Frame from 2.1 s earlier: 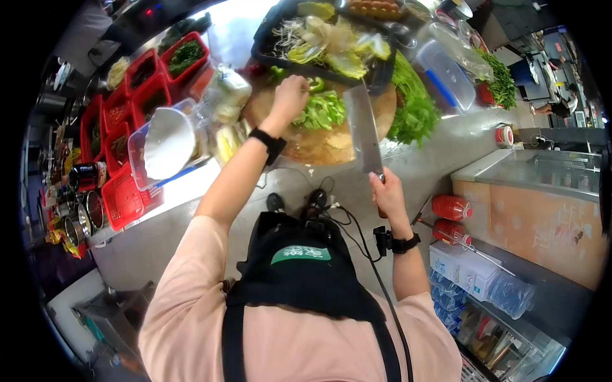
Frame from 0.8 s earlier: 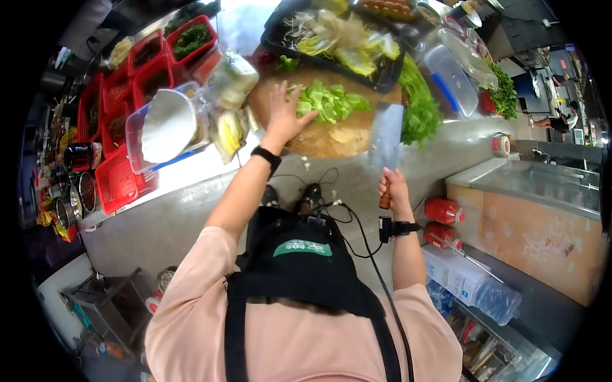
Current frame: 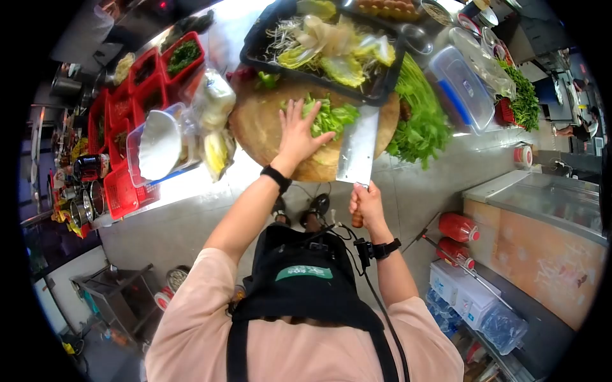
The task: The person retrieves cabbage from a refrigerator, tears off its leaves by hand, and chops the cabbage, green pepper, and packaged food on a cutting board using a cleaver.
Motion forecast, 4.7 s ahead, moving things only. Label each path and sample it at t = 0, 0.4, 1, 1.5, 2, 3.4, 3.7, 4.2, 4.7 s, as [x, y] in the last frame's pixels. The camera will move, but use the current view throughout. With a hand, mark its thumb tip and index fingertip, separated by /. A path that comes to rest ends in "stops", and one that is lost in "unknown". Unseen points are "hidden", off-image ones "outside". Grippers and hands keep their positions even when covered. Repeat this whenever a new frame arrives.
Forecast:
cleaver with wooden handle: [359, 151] [328, 155] [294, 142] [193, 150] [314, 150] [319, 143] [301, 152] [207, 127] [318, 135]
pile of sliced green pepper: [329, 117] [321, 112] [255, 99] [159, 141] stops
small bunch of green pepper slices: hidden hidden hidden [232, 143] [232, 143] [306, 123] [264, 123] hidden hidden
left hand: [332, 135]/[319, 103] [329, 131]/[314, 103] [247, 122]/[227, 94] [152, 152]/[142, 141] [200, 171]/[196, 146] [317, 138]/[308, 112] [275, 137]/[272, 117] [156, 151]/[153, 140] [216, 135]/[217, 117]
right hand: [356, 184]/[355, 186] [334, 184]/[336, 189] [265, 195]/[270, 199] [164, 194]/[169, 197] [283, 203]/[287, 208] [318, 177]/[320, 181] [284, 193]/[286, 196] [186, 188]/[191, 190] [337, 188]/[321, 173]

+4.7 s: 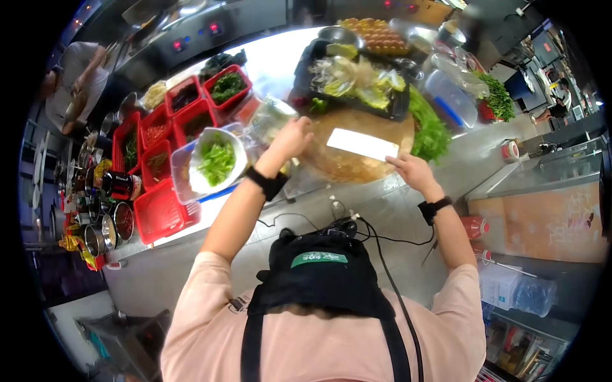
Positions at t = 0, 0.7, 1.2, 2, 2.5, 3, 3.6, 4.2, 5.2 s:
cleaver with wooden handle: [363, 145] [351, 132] [361, 130] stops
green pepper chunk: [318, 105] hidden hidden [498, 113] hidden hidden hidden hidden hidden
black tray of cabbage leaves and sprouts: [354, 78] [354, 78] [354, 78] [354, 78] [354, 78] [351, 82] [346, 72] [262, 46] [305, 55]
steel bowl: [340, 38] [340, 38] [340, 38] [340, 38] [340, 38] [340, 38] [340, 38] [341, 40] [390, 54]
left hand: [309, 133]/[308, 121] [328, 109]/[328, 96] [331, 101]/[314, 94] [473, 105]/[467, 99] [379, 91]/[377, 97] [303, 73]/[296, 76] [297, 65]/[296, 60] [231, 65]/[228, 62] [276, 61]/[274, 56]
right hand: [399, 167]/[387, 158] [400, 140]/[389, 133] [402, 124]/[397, 112] [520, 106]/[530, 97] [479, 83]/[479, 73] [405, 101]/[406, 100] [406, 83]/[405, 79] [354, 48]/[356, 55] [398, 63]/[395, 65]

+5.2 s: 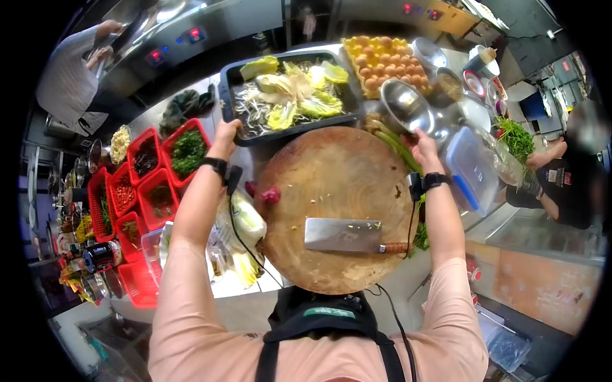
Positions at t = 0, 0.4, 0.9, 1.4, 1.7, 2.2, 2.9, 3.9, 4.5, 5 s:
steel refrigerator door: hidden hidden hidden hidden hidden hidden [338, 255] [281, 326] [276, 329] [291, 331]
left hand: [241, 121]/[240, 112] [241, 126]/[239, 126] [327, 133]/[320, 129] [287, 97]/[290, 89] [296, 96]/[297, 83] [359, 327]/[364, 312] [346, 334]/[339, 325] [281, 350]/[268, 347] [280, 351]/[267, 348] [314, 352]/[297, 353]
right hand: [416, 127]/[411, 127] [416, 149]/[413, 151] [394, 242]/[394, 227] [416, 257]/[422, 243] [433, 270]/[434, 261] [403, 268]/[403, 253] [406, 270]/[403, 267] [329, 239]/[325, 233] [320, 240]/[314, 231] [366, 355]/[364, 352]

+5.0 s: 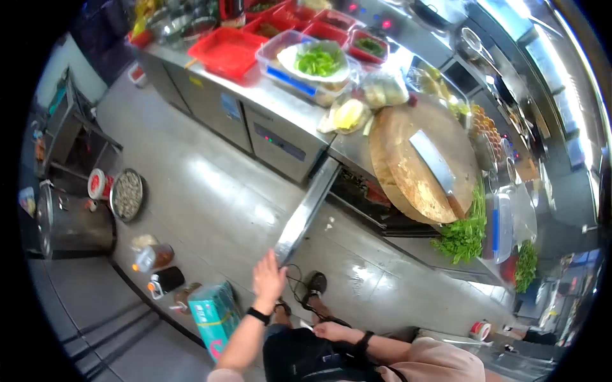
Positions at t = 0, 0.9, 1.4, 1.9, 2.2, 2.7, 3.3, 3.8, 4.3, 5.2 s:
cleaver with wooden handle: [433, 162] [433, 162] [433, 162] [433, 162] [433, 162] [433, 162] [434, 174] [486, 180] [461, 183] [469, 176]
steel refrigerator door: [306, 210] [420, 220] hidden hidden hidden hidden hidden hidden hidden hidden
orange packet of sliced ham: hidden hidden [377, 69] [384, 65] [383, 68] [416, 41] [444, 145] [438, 150] [439, 159] [439, 159]
left hand: [285, 270]/[269, 251] [407, 138]/[394, 130] [372, 65]/[374, 67] [388, 69]/[381, 67] [382, 64]/[383, 57] [408, 19]/[402, 18] [430, 141]/[416, 131] [431, 149]/[421, 141] [440, 92]/[436, 92] [433, 98]/[435, 97]
right hand: [315, 335]/[312, 332] [442, 267]/[441, 259] [432, 132]/[431, 126] [389, 86]/[399, 96] [397, 84]/[408, 92] [415, 85]/[418, 91] [461, 200]/[467, 183] [493, 200]/[492, 194] [470, 205]/[471, 203] [483, 197]/[483, 194]

